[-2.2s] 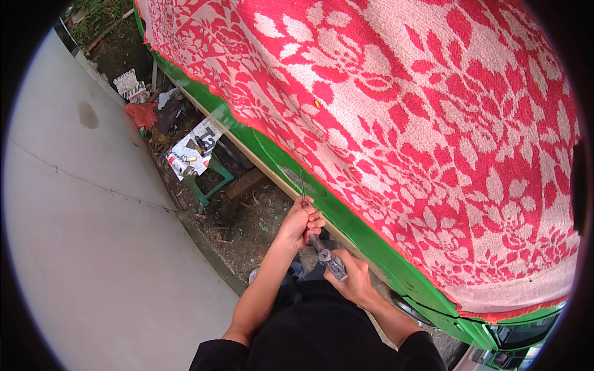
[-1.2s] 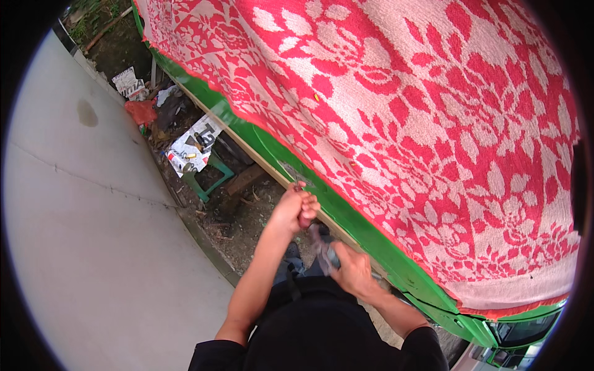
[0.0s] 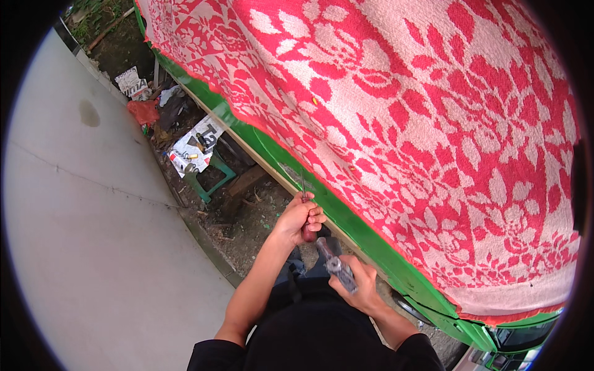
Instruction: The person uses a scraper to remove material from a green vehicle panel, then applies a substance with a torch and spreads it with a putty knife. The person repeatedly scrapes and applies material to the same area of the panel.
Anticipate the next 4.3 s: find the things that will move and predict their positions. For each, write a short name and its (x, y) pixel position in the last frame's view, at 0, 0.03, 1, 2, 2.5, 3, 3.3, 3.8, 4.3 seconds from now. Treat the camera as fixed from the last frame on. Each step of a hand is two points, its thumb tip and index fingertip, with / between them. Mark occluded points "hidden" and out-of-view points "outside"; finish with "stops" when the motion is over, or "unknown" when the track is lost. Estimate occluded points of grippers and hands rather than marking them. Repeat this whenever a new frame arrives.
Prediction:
red-handled screwdriver: (305, 204) (305, 204) (308, 204) (309, 201) (308, 199) (305, 192) (307, 199) (309, 200) (304, 193)
metal hammer: (337, 267) (337, 272) (337, 257) (332, 273) (328, 275) (330, 276) (332, 269) (334, 262) (334, 273)
left hand: (318, 205)/(314, 195) (317, 205)/(314, 194) (320, 204)/(315, 197) (320, 201)/(315, 191) (319, 200)/(315, 190) (315, 193)/(309, 185) (319, 198)/(313, 190) (322, 201)/(316, 193) (315, 194)/(309, 185)

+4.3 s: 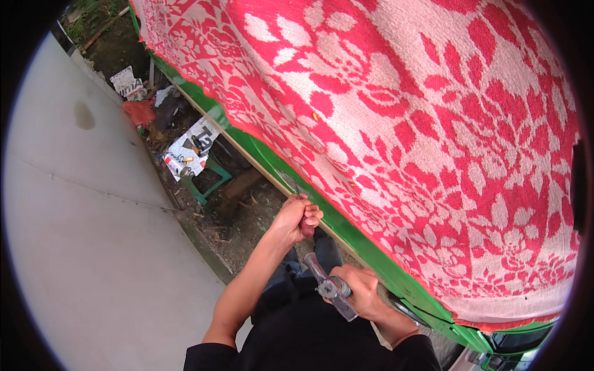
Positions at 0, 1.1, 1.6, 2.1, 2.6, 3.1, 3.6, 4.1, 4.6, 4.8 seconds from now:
red-handled screwdriver: (302, 204) (298, 215) (294, 213) (289, 213) (288, 206) (292, 214) (289, 211) (285, 207) (288, 221) (287, 223)
metal hammer: (331, 288) (319, 294) (313, 294) (295, 284) (292, 287) (291, 291) (287, 287) (291, 277) (292, 282) (304, 282)
left hand: (312, 204)/(306, 196) (311, 216)/(307, 206) (308, 218)/(305, 208) (301, 215)/(300, 207) (298, 207)/(295, 198) (304, 217)/(302, 208) (300, 214)/(300, 207) (295, 211)/(293, 201) (299, 224)/(300, 218) (298, 224)/(298, 216)
right hand: (323, 289)/(330, 271) (314, 293)/(320, 278) (308, 298)/(314, 281) (300, 295)/(304, 274) (299, 298)/(304, 280) (297, 303)/(301, 281) (294, 300)/(298, 278) (302, 288)/(307, 272) (295, 296)/(301, 278) (302, 295)/(310, 277)

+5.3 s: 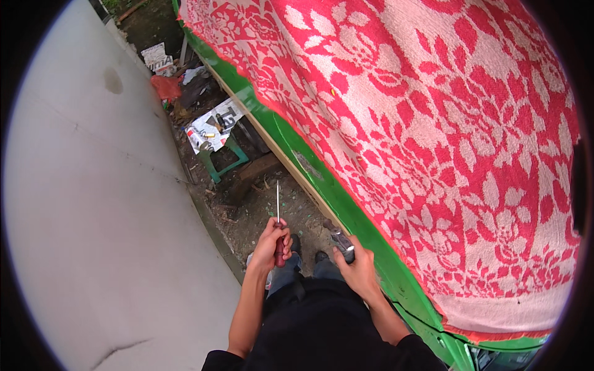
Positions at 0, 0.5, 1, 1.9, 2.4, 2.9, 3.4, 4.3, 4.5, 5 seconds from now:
red-handled screwdriver: (279, 228) (266, 258) (208, 228) (187, 145) (207, 134) (210, 130) stops
metal hammer: (343, 244) (351, 253) (259, 206) (207, 119) (207, 122) (204, 115) (203, 118) (199, 115) stops
gas canister torch: (196, 138) (196, 138) (196, 138) (196, 138) (196, 138) (196, 138) (199, 144) (189, 149) (175, 138) (163, 122)
yellow lighter: (210, 134) (210, 134) (210, 134) (210, 134) (210, 134) (210, 134) (210, 134) (212, 139) (197, 115) (174, 100)
left hand: (287, 229)/(285, 223) (271, 257)/(272, 245) (212, 229)/(214, 229) (191, 144)/(193, 142) (212, 136)/(210, 136) (212, 139)/(211, 135) (207, 143)/(194, 146) (198, 145)/(182, 150) (185, 138)/(168, 138) (166, 129)/(154, 118)
right hand: (334, 250)/(342, 244) (347, 256)/(353, 250) (270, 213)/(277, 209) (216, 137)/(222, 133) (215, 134)/(221, 134) (212, 131)/(217, 127) (215, 133)/(217, 127) (211, 141)/(216, 139) (194, 115)/(197, 116) (163, 101)/(175, 101)

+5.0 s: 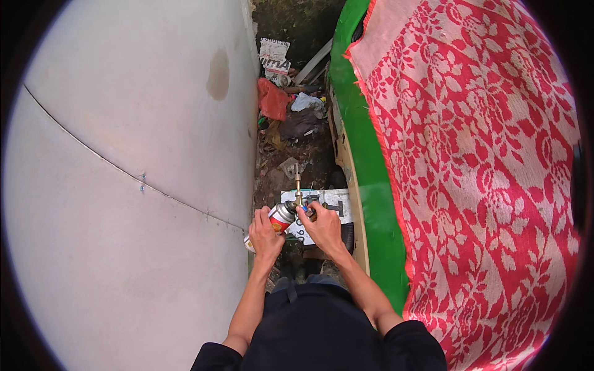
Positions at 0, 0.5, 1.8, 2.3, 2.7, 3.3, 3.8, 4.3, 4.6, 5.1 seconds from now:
gas canister torch: (278, 219) (275, 229) (264, 246) (269, 250) (269, 250) (266, 238) (270, 234) stops
yellow lighter: (311, 213) hidden (316, 211) (314, 211) (313, 213) (321, 224) (303, 234) stops
left hand: (279, 230)/(269, 209) (272, 242)/(267, 219) (267, 257)/(261, 235) (272, 263)/(267, 239) (271, 262)/(266, 238) (269, 251)/(259, 228) (268, 247)/(261, 224) stops
right hand: (298, 210)/(311, 212) (295, 222)/(304, 224) (319, 199)/(314, 216) (316, 200)/(309, 212) (313, 202)/(310, 212) (307, 220)/(314, 224) (290, 228)/(298, 233) (290, 232)/(299, 232) stops

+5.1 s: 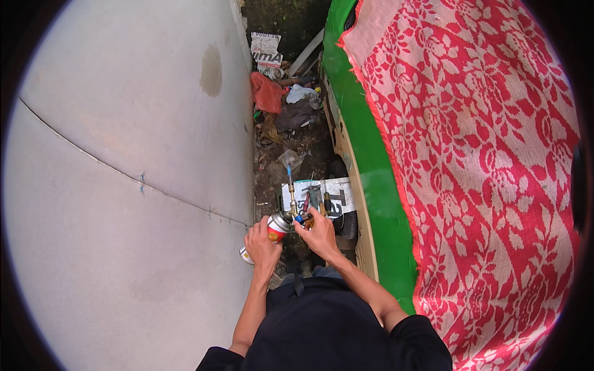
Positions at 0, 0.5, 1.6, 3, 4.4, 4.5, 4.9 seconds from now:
gas canister torch: (278, 227) (278, 226) (276, 225) (278, 226) (270, 241) (269, 242) (268, 235)
left hand: (275, 240)/(267, 218) (276, 239)/(268, 217) (274, 238)/(266, 215) (275, 239)/(267, 216) (278, 252)/(266, 236) stops
right hand: (296, 223)/(306, 218) (297, 222)/(306, 216) (295, 217)/(303, 220) (299, 217)/(307, 224) (305, 226)/(309, 219) (301, 224)/(305, 216) (322, 232)/(324, 230)

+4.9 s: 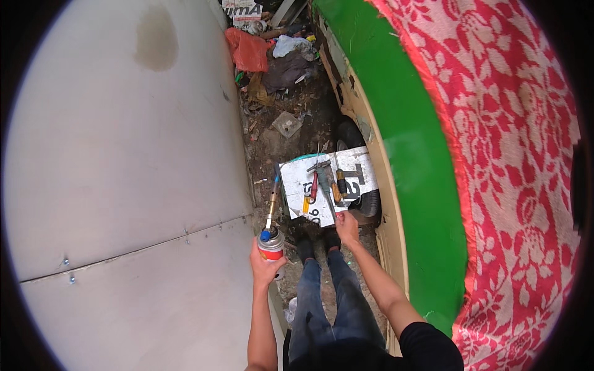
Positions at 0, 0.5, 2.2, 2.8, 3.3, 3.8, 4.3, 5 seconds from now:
gas canister torch: (270, 244) (271, 254) (285, 275) (293, 330) (319, 370) outside outside (371, 363)
wooden-handled putty knife: (335, 189) (335, 189) (353, 202) (366, 303) (387, 341) (403, 361) outside (412, 363)
left hand: (286, 257)/(270, 241) (288, 268)/(268, 244) (307, 280)/(286, 259) (308, 340)/(288, 317) outside/(317, 363) outside outside (382, 362)/(373, 357)
right hand: (337, 219)/(339, 215) (350, 234)/(352, 230) (356, 210)/(356, 210) (365, 311)/(366, 301) (387, 340)/(382, 343) (398, 359)/(396, 360) (404, 368)/(398, 370) (410, 360)/(405, 363)

